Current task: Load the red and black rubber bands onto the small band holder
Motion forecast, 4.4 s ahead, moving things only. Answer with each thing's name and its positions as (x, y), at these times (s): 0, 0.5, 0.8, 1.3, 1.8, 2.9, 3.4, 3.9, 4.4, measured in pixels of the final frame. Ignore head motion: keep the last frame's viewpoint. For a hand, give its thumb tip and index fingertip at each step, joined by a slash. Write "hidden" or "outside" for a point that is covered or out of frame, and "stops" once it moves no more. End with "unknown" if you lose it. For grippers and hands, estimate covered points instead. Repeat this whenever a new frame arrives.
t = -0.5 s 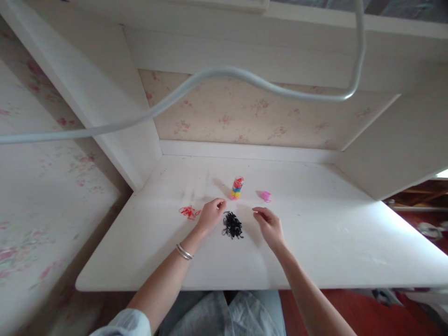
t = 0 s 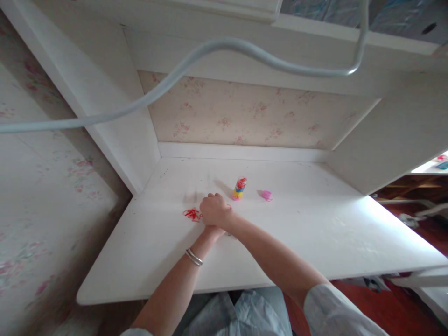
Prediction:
red rubber band: hidden (207, 200) (243, 178) hidden hidden hidden hidden hidden hidden
right hand: (205, 213)/(206, 214) (211, 200)/(208, 201) (248, 179)/(243, 180) (256, 183)/(247, 176) (252, 188)/(244, 184) (254, 187)/(244, 178) (257, 198)/(253, 196) (257, 198)/(252, 197) (257, 201)/(252, 200)

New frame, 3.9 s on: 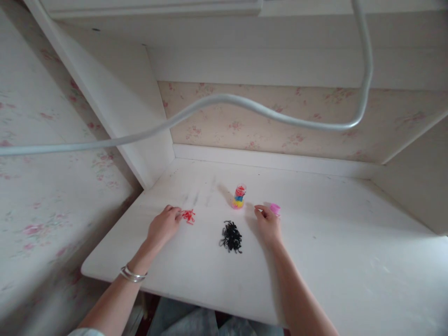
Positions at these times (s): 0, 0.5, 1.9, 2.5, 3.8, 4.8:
red rubber band: hidden hidden hidden hidden (185, 228) (200, 215)
left hand: (179, 214)/(181, 212) (177, 208)/(180, 209) (212, 199)/(212, 200) (178, 233)/(181, 227) (179, 230)/(184, 228) (195, 216)/(197, 216)
right hand: (257, 210)/(254, 208) (257, 213)/(253, 211) (256, 212)/(253, 211) (215, 228)/(212, 225) (247, 188)/(244, 188) (252, 223)/(248, 223)

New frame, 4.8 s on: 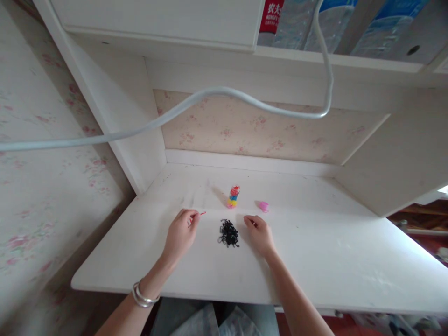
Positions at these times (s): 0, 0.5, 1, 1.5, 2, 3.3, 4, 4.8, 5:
red rubber band: (202, 214) (238, 185) hidden hidden hidden hidden hidden hidden hidden
red rubber band: hidden hidden hidden hidden (189, 220) (235, 186) hidden hidden hidden
red rubber band: hidden hidden hidden (185, 229) (185, 229) (185, 229) (191, 231) (239, 185) hidden
left hand: (198, 215)/(199, 215) (234, 184)/(234, 186) (227, 185)/(229, 187) (189, 235)/(190, 237) (180, 239)/(182, 240) (181, 235)/(183, 232) (189, 231)/(191, 232) (238, 183)/(239, 186) (235, 182)/(237, 183)
right hand: (247, 219)/(243, 220) (250, 218)/(245, 220) (250, 218)/(246, 220) (249, 219)/(245, 221) (194, 221)/(194, 219) (237, 186)/(237, 189) (249, 213)/(247, 216) (249, 219)/(245, 222) (249, 220)/(246, 222)

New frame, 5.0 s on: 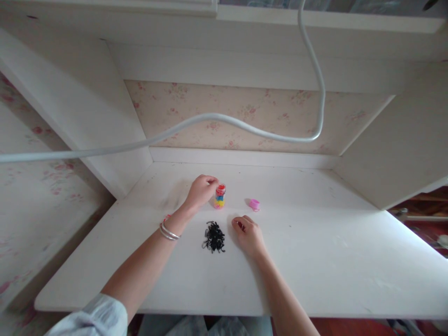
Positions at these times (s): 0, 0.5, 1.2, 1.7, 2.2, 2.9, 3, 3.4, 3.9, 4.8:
red rubber band: hidden (168, 218) (164, 218) (172, 218) (214, 184) (217, 185) (216, 186) hidden hidden hidden
red rubber band: hidden hidden hidden hidden hidden hidden hidden hidden (162, 223) (220, 186)
left hand: (217, 182)/(219, 183) (174, 235)/(177, 235) (164, 252)/(170, 250) (164, 251)/(172, 250) (166, 252)/(174, 250) (166, 253)/(174, 251) (166, 253)/(174, 251) (167, 250)/(173, 249) (156, 225)/(158, 225) (217, 185)/(218, 187)
right hand: (235, 222)/(232, 224) (234, 222)/(232, 224) (171, 220)/(170, 217) (178, 216)/(178, 220) (220, 184)/(219, 185) (223, 184)/(220, 190) (224, 184)/(220, 189) (233, 194)/(226, 191) (239, 227)/(235, 226) (241, 226)/(235, 226)

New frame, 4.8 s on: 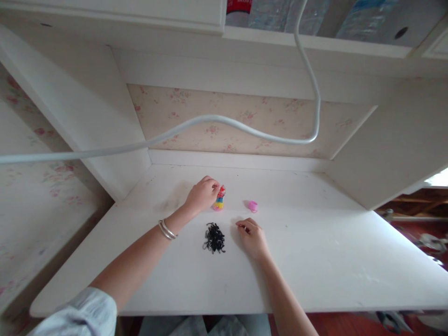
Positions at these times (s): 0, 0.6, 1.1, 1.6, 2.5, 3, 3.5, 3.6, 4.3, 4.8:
red rubber band: hidden hidden hidden (168, 219) (219, 186) (218, 188) hidden hidden hidden hidden
left hand: (218, 186)/(219, 189) (199, 190)/(200, 192) (147, 249)/(150, 248) (146, 253)/(152, 252) (150, 255)/(154, 254) (151, 256)/(156, 254) (152, 255)/(156, 253) (151, 256)/(156, 254) (153, 240)/(158, 240) (161, 225)/(164, 226)
right hand: (242, 226)/(236, 226) (242, 226)/(236, 226) (221, 231)/(216, 231) (172, 220)/(170, 221) (224, 186)/(223, 187) (220, 188)/(220, 192) (227, 198)/(218, 194) (227, 198)/(217, 194) (228, 192)/(220, 186) (198, 224)/(193, 223)

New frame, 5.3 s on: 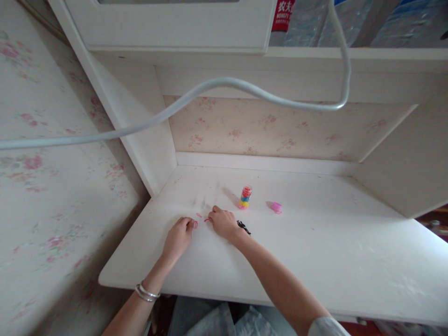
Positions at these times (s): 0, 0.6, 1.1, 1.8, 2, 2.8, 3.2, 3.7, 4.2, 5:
red rubber band: (206, 220) (250, 185) (248, 187) hidden hidden hidden hidden hidden hidden hidden
red rubber band: (195, 224) (196, 225) (196, 225) (250, 185) (251, 187) hidden hidden hidden hidden hidden
red rubber band: (199, 216) (199, 216) (199, 216) (199, 216) (199, 216) (199, 216) (199, 216) (220, 200) (242, 183) (247, 187)
left hand: (192, 222)/(194, 223) (194, 229)/(195, 228) (195, 227)/(195, 227) (247, 185)/(248, 185) (247, 185)/(249, 186) (217, 206)/(218, 206) (190, 229)/(190, 223) (189, 226)/(192, 226) stops
right hand: (212, 219)/(211, 221) (256, 185)/(253, 187) (255, 186)/(251, 187) (266, 224)/(261, 224) (267, 223)/(262, 223) (268, 223)/(263, 223) (223, 227)/(219, 226) (200, 217)/(199, 217) (245, 184)/(242, 186) (257, 187)/(248, 187)

